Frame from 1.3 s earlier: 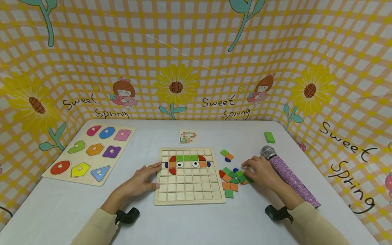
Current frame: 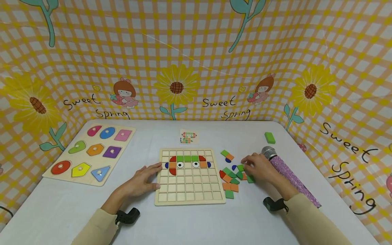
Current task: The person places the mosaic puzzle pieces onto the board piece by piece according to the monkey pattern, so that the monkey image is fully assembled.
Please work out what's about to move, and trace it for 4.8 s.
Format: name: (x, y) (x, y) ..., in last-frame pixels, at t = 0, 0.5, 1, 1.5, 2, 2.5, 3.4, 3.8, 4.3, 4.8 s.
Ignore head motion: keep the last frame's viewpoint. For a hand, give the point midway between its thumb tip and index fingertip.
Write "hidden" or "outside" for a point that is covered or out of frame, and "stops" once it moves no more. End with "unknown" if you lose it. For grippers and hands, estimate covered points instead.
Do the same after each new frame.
light green square tile: (241, 167) (241, 167) (231, 166) (203, 172) (184, 171) (180, 171) stops
right hand: (252, 164) (254, 167) (244, 166) (216, 171) (197, 170) (195, 170) (195, 171) (197, 169) (222, 169) (252, 176)

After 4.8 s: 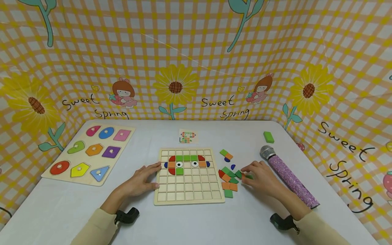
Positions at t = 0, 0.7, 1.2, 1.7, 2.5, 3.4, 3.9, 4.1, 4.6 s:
green square tile: hidden (249, 178) (247, 176) (223, 173) (196, 171) stops
right hand: (251, 175) (261, 178) (259, 176) (235, 173) (209, 170) (207, 170) (223, 166) (231, 167) (230, 174)

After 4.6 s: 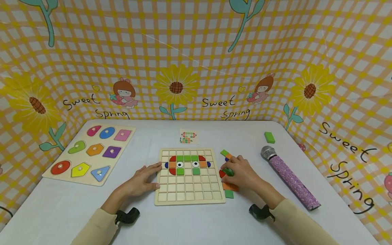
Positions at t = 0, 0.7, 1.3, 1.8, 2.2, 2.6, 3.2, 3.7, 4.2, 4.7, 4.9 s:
red quarter-circle tile: (222, 174) (222, 174) (223, 173) (223, 174) (223, 172) (222, 172) (213, 171) (204, 171) stops
right hand: (231, 174) (231, 174) (234, 174) (236, 177) (233, 173) (231, 172) (222, 171) (213, 170) (213, 169) (213, 168) (215, 167)

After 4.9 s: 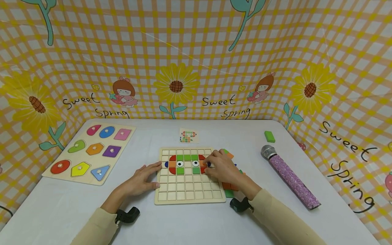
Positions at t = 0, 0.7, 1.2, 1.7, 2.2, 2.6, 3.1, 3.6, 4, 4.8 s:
dark green quarter-circle tile: hidden (237, 181) (237, 181) (237, 181) (240, 183) (243, 183) (241, 183) (242, 185) (243, 187) (212, 180)
right hand: (215, 166) (240, 168) (250, 179) (249, 182) (250, 183) (257, 180) (253, 183) (250, 184) (253, 186) (224, 179)

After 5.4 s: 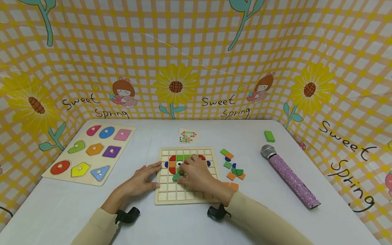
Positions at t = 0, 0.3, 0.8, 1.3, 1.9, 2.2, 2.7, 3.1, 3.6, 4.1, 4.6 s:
orange square tile: (242, 176) (242, 176) (242, 176) (242, 176) (242, 176) (242, 176) (242, 176) (242, 176) (236, 175) (204, 176) (184, 178)
right hand: (189, 176) (186, 177) (184, 178) (188, 177) (219, 168) (242, 170) (253, 175) (254, 175) (248, 176) (217, 176) (198, 177)

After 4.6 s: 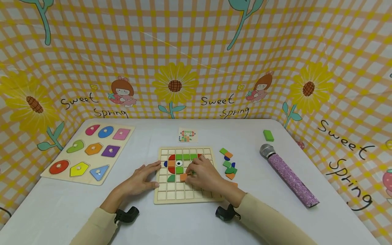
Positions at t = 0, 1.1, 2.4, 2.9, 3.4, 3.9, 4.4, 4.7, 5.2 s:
orange square tile: (234, 185) (234, 185) (234, 185) (233, 186) (227, 182) (206, 177) (192, 176) (188, 177) (188, 177)
right hand: (197, 176) (195, 176) (246, 185) (246, 186) (240, 182) (218, 177) (204, 175) (201, 175) (201, 176)

